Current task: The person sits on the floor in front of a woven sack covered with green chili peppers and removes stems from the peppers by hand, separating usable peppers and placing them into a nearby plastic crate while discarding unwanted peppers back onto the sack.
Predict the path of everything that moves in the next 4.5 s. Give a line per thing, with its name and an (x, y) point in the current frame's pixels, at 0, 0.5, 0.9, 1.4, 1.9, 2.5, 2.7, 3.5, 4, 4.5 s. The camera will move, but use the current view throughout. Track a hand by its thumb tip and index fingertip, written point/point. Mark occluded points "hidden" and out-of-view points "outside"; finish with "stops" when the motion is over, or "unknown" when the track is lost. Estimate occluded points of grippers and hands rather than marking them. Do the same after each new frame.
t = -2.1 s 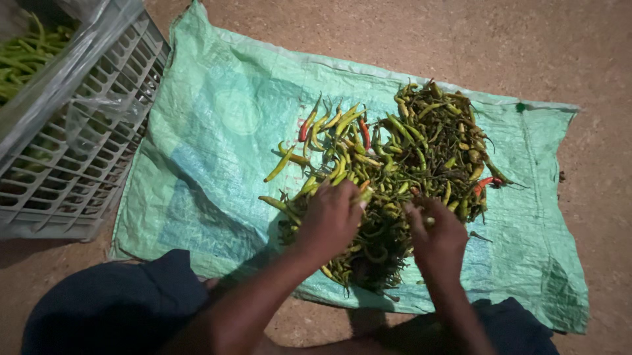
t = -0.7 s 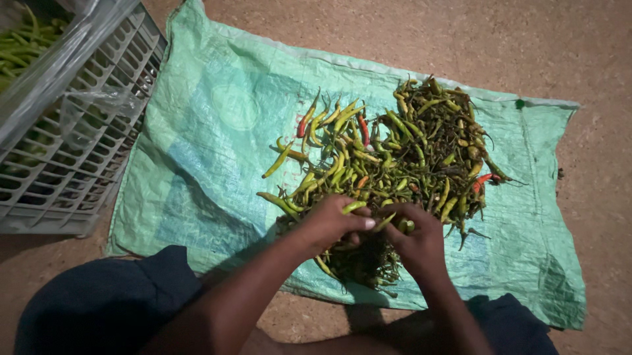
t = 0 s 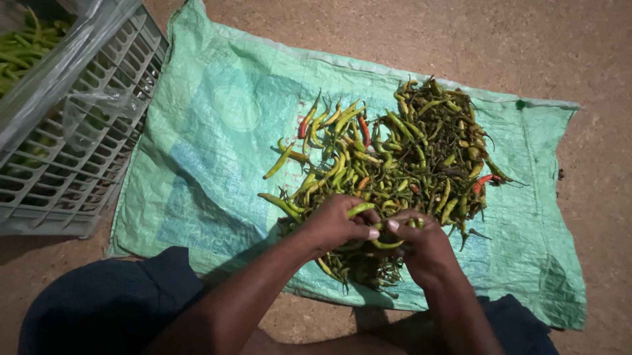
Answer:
first bunch of green chilies: (359, 211) (340, 189) (350, 198) (361, 218) (354, 208) (351, 217) (375, 225) (292, 174) hidden hidden
left hand: (375, 235)/(376, 224) (358, 203)/(351, 192) (367, 208)/(360, 186) (376, 240)/(369, 227) (375, 234)/(359, 198) (359, 206)/(366, 202) (363, 193)/(380, 206) (285, 128)/(294, 151) (13, 62)/(35, 56) (297, 147)/(301, 143)
right hand: (392, 221)/(395, 224) (390, 216)/(394, 211) (387, 220)/(388, 217) (382, 226)/(380, 224) (392, 220)/(390, 217) (454, 192)/(406, 192) (461, 206)/(400, 198) (393, 207)/(391, 201) (382, 213)/(383, 204) (383, 216)/(383, 206)

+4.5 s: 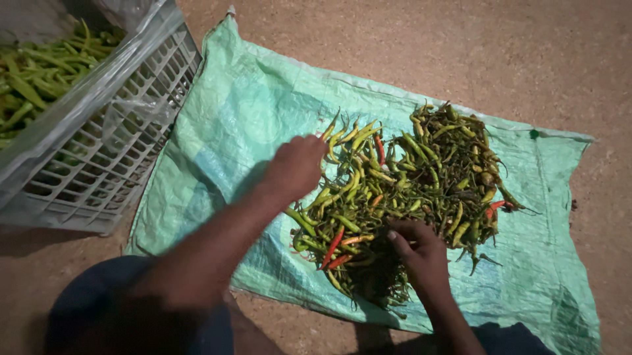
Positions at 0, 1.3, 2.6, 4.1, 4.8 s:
second bunch of green chilies: hidden (329, 122) (335, 213) (344, 231) (355, 230)
left hand: (311, 161)/(315, 157) (333, 125)/(328, 127) (349, 218)/(347, 212) (357, 225)/(360, 223) (362, 223)/(365, 221)
right hand: (392, 234)/(393, 225) (382, 249)/(382, 245) (385, 243)/(383, 237) (384, 245)/(393, 245) (383, 251)/(382, 221)

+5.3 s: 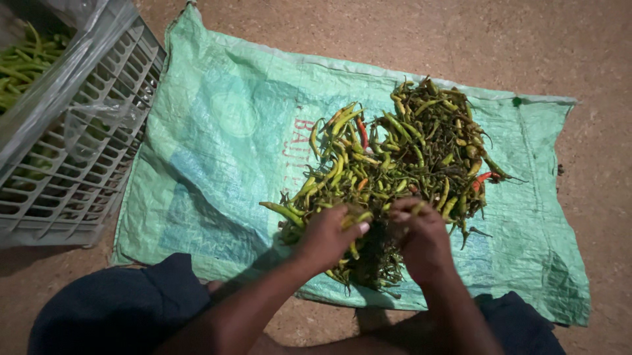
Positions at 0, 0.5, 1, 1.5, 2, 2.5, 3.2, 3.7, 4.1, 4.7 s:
second bunch of green chilies: (354, 222) (351, 236) (350, 245) (317, 195) (342, 219) (347, 224) (326, 196) (339, 219) (354, 218) (347, 221)
yellow-orange chili: (344, 227) (344, 227) (344, 227) (344, 227) hidden hidden (356, 221) (359, 201) (374, 212) (365, 225)
left hand: (365, 227)/(360, 220) (358, 245)/(354, 238) (363, 251)/(364, 239) (341, 199)/(331, 197) (349, 229)/(352, 217) (363, 240)/(356, 225) (342, 201)/(334, 192) (360, 214)/(361, 205) (373, 228)/(360, 213) (358, 232)/(354, 212)
right hand: (394, 210)/(395, 206) (372, 239)/(370, 232) (366, 237)/(362, 232) (379, 220)/(387, 217) (374, 229)/(376, 225) (377, 229)/(374, 228) (377, 230)/(376, 221) (375, 231)/(371, 232) (377, 226)/(374, 226) (380, 230)/(378, 220)

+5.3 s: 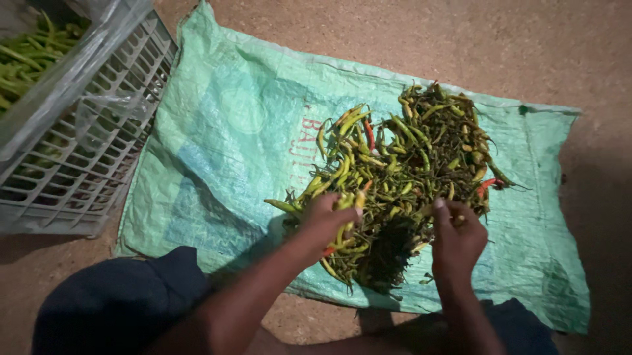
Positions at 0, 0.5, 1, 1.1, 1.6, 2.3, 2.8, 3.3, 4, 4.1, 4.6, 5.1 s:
second bunch of green chilies: (347, 209) (319, 184) (342, 211) (347, 211) (351, 218) (342, 216) (338, 213) (342, 212) (310, 173) (303, 180) (306, 203) (308, 214)
left hand: (360, 212)/(356, 209) (335, 187)/(329, 187) (334, 215)/(345, 204) (344, 221)/(349, 201) (363, 235)/(360, 221) (359, 217)/(355, 213) (355, 205)/(350, 200) (354, 205)/(353, 196) (316, 181)/(310, 173) (299, 186)/(300, 175) (298, 204)/(299, 202) (312, 229)/(301, 217)
right hand: (440, 201)/(439, 202) (357, 247)/(357, 229) (361, 238)/(365, 228) (367, 229)/(370, 216) (377, 228)/(376, 227) (394, 214)/(379, 203) (365, 233)/(352, 235) (364, 237)/(362, 246) (378, 226)/(386, 223) (357, 242)/(360, 230) (340, 263)/(328, 244) (351, 242)/(354, 228)

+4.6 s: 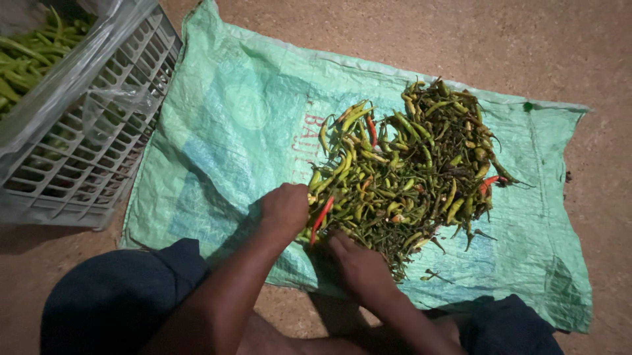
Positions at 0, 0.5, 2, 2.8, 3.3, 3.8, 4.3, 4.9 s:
second bunch of green chilies: (309, 200) (310, 211) (343, 222) (352, 222) (345, 214) (342, 204) (347, 198) (342, 191)
long green chili: hidden hidden (391, 221) (408, 210) (397, 219) (388, 222) (395, 222) (399, 222)
left hand: (301, 200)/(302, 199) (314, 226)/(304, 213) (363, 232)/(350, 207) (364, 240)/(365, 222) (360, 206)/(363, 202) (356, 191)/(355, 192) (371, 208)/(357, 194) (360, 197)/(348, 193)
right hand: (342, 260)/(330, 240) (353, 238)/(356, 225) (379, 227)/(378, 223) (392, 219)/(394, 230) (398, 208)/(384, 219) (372, 227)/(371, 233) (379, 227)/(374, 230) (404, 206)/(398, 227)

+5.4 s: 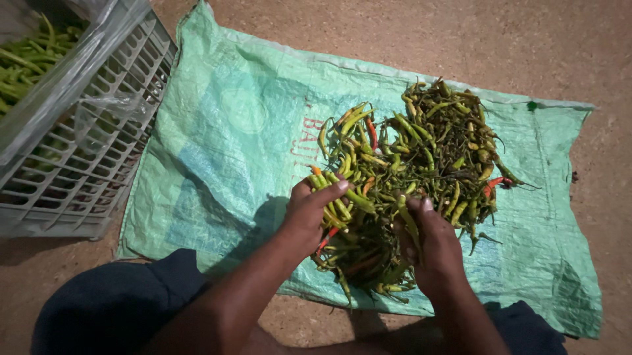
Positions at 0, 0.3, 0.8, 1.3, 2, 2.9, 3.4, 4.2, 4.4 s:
second bunch of green chilies: (333, 197) (334, 196) (333, 196) (333, 195) (346, 208) (355, 234) (355, 231) (343, 212) (343, 209)
long green chili: (408, 219) (404, 217) (384, 216) (384, 216) hidden hidden hidden hidden hidden
left hand: (343, 184)/(343, 180) (344, 187)/(343, 181) (343, 186)/(342, 181) (345, 186)/(343, 180) (358, 205)/(362, 192) (370, 230)/(368, 228) (368, 227)/(367, 227) (362, 207)/(356, 203) (364, 212)/(358, 201)
right hand: (428, 201)/(398, 201) (425, 204)/(393, 203) (521, 199)/(431, 180) (507, 189)/(449, 184) (395, 220)/(396, 211) (383, 222)/(391, 221) (380, 222)/(388, 219) (388, 220)/(391, 201) (385, 223)/(382, 205)

